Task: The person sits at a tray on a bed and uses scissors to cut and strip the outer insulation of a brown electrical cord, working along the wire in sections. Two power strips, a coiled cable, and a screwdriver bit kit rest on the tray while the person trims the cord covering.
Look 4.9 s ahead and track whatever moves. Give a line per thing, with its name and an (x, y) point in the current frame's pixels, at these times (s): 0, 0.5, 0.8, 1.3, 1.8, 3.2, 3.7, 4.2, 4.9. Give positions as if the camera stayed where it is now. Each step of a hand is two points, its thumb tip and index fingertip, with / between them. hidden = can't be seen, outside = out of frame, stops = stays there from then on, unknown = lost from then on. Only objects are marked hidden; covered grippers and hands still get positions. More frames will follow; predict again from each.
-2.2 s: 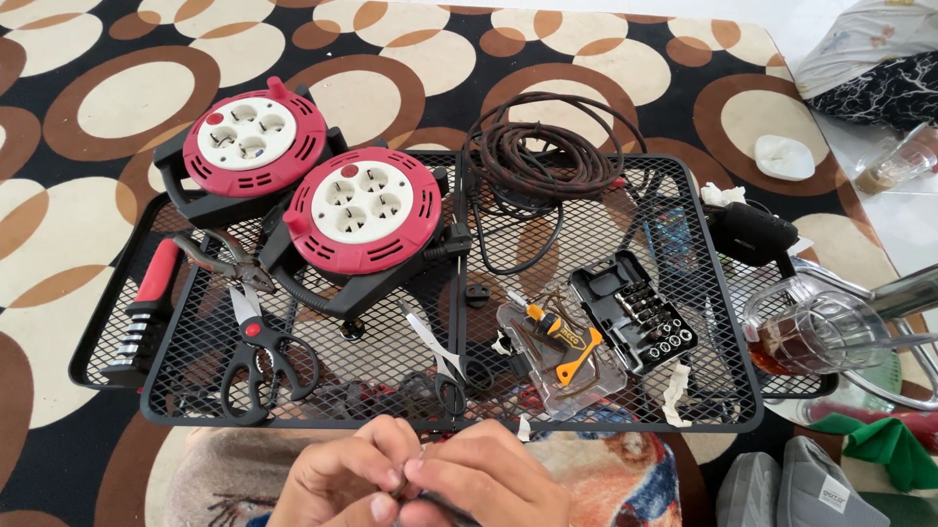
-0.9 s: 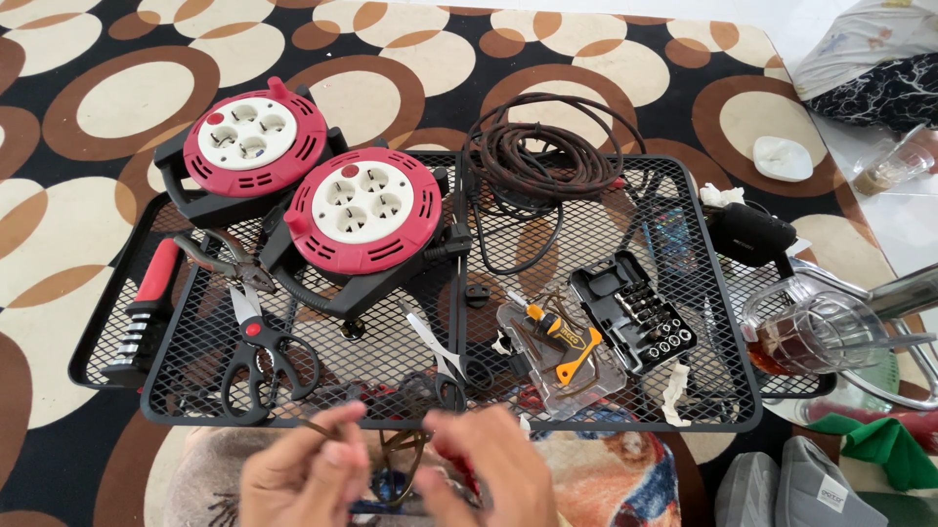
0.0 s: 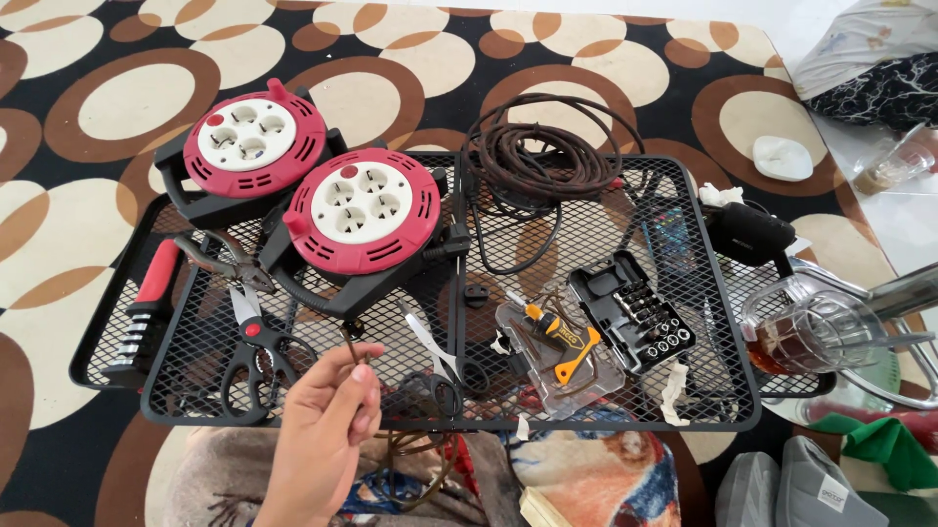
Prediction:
slim black-handled scissors: (443, 357) (443, 357) (443, 357) (442, 356) (437, 353) (430, 463) (426, 451) (428, 446) (437, 442)
short brown electrical cord: (372, 417) (381, 417) (376, 416) (370, 411) (373, 394) (394, 425) (411, 454) (407, 452) (408, 442)
left hand: (363, 373)/(379, 353) (377, 376)/(392, 356) (372, 373)/(388, 350) (359, 364)/(383, 348) (366, 339)/(386, 319) (378, 439)/(374, 426) (406, 460)/(402, 443) (411, 457)/(413, 443) (418, 449)/(420, 436)
right hand: (421, 393)/(423, 369) (391, 382)/(397, 366) (382, 382)/(393, 360) (453, 412)/(465, 364) (448, 390)/(448, 354) outside/(459, 523) (450, 517)/(448, 509) (450, 513)/(430, 474) (451, 519)/(452, 501)

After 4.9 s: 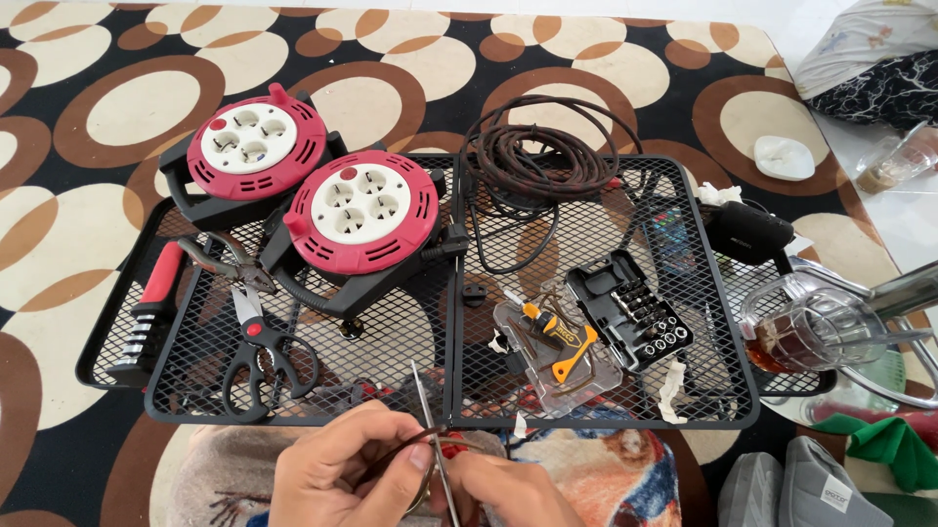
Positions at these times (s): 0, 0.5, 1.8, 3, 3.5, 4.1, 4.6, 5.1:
slim black-handled scissors: (437, 444) (431, 446) (434, 423) (432, 409) (429, 406) (422, 406) (456, 412) (448, 396)
short brown electrical cord: (407, 444) (401, 442) (400, 388) (404, 377) (401, 375) (395, 378) (427, 387) (425, 347)
left hand: (418, 450)/(420, 437) (410, 447)/(410, 434) (411, 380)/(398, 387) (418, 381)/(408, 378) (416, 378)/(405, 377) (408, 378)/(399, 377) (438, 387)/(430, 382) (436, 346)/(430, 346)
right hand: (451, 522)/(452, 503) (458, 516)/(457, 513) (469, 501)/(452, 452) unknown

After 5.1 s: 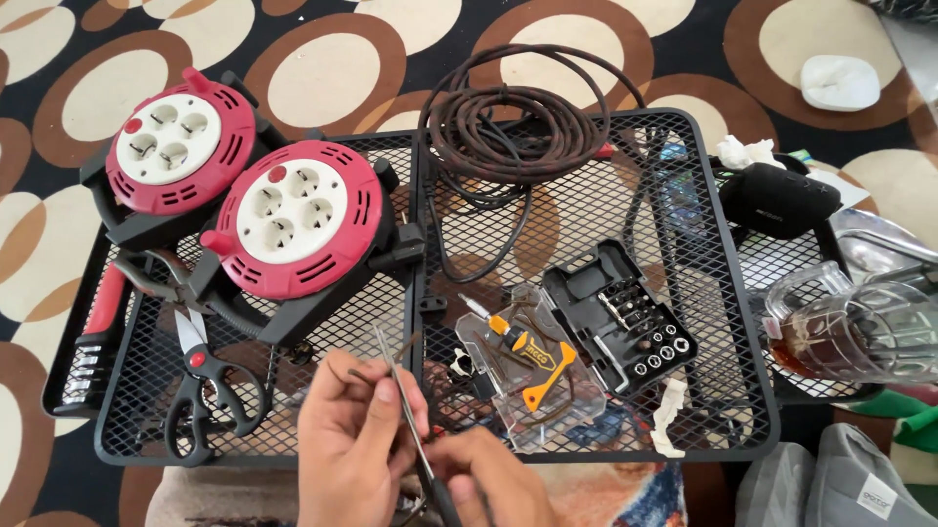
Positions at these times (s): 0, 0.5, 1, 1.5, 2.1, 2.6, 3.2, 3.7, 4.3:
slim black-handled scissors: (412, 426) (370, 447) (372, 453) (494, 416) (512, 402) (470, 401) (514, 405) (431, 502) (380, 504)
short brown electrical cord: (371, 384) (348, 392) (306, 415) (372, 422) (377, 483) outside (392, 526) (306, 478) (310, 452)
left hand: (385, 381)/(377, 381) (347, 400)/(333, 397) (328, 411)/(324, 403) (349, 442)/(354, 419) (367, 487)/(379, 468) outside outside/(374, 519) (291, 484)/(290, 477) (303, 456)/(291, 444)
right hand: (453, 476)/(443, 454) (395, 518)/(389, 441) outside/(387, 476) (415, 498)/(446, 436) (418, 460)/(460, 407) (398, 497)/(428, 435) (433, 499)/(467, 433) outside/(417, 497) outside/(374, 504)

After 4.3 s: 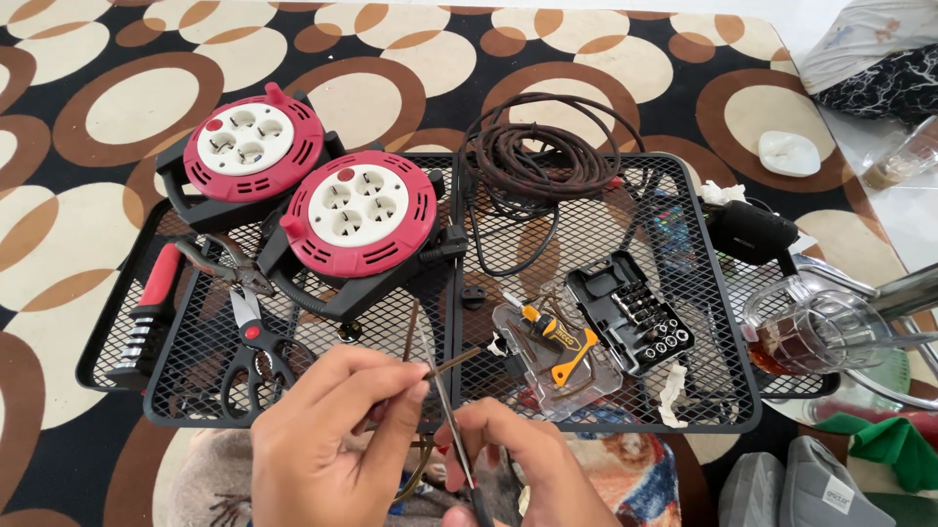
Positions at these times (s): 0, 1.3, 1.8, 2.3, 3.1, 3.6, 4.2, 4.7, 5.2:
slim black-handled scissors: (457, 439) (529, 348) (551, 369) (545, 404) (472, 447) (441, 446) (443, 452) (453, 446) (447, 443)
short brown electrical cord: (422, 379) (442, 405) (434, 414) (419, 424) (415, 404) (420, 415) (416, 421) (437, 431) (433, 426)
left hand: (415, 383)/(409, 371) (422, 428)/(441, 402) (423, 401)/(432, 380) (403, 401)/(406, 383) (408, 414)/(413, 402) (416, 425)/(413, 408) (411, 431)/(405, 413) (427, 437)/(424, 424) (419, 434)/(418, 421)
right hand: (442, 514)/(448, 442) (463, 406)/(493, 363) (470, 417)/(506, 380) (468, 444)/(506, 406) (462, 514)/(457, 463) (460, 518)/(452, 475) (470, 526)/(454, 482) (466, 509)/(458, 459) (459, 521)/(455, 472)

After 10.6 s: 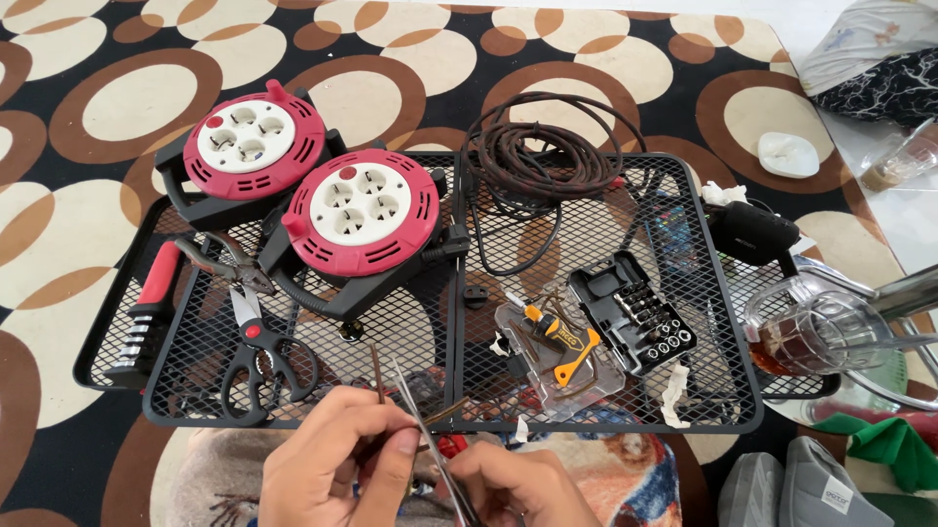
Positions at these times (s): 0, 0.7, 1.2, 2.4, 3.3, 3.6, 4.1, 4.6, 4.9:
slim black-handled scissors: (434, 448) (436, 447) (438, 442) (467, 438) (566, 395) (507, 435) (498, 451) (470, 443) (463, 436)
short brown electrical cord: (416, 426) (419, 428) (423, 428) (359, 405) (428, 402) (455, 418) (457, 400) (444, 411) (434, 427)
left hand: (406, 433)/(405, 423) (409, 434)/(408, 424) (412, 435)/(409, 422) (342, 328)/(348, 332) (421, 412)/(428, 410) (448, 424)/(455, 420) (451, 411)/(453, 401) (443, 425)/(440, 413) (436, 431)/(433, 429)
right hand: (461, 516)/(449, 490) (462, 521)/(453, 493) (455, 519)/(450, 494) (451, 490)/(455, 447) (537, 460)/(539, 409) (509, 504)/(497, 461) (502, 496)/(487, 485) (488, 515)/(479, 488) (482, 514)/(473, 487)

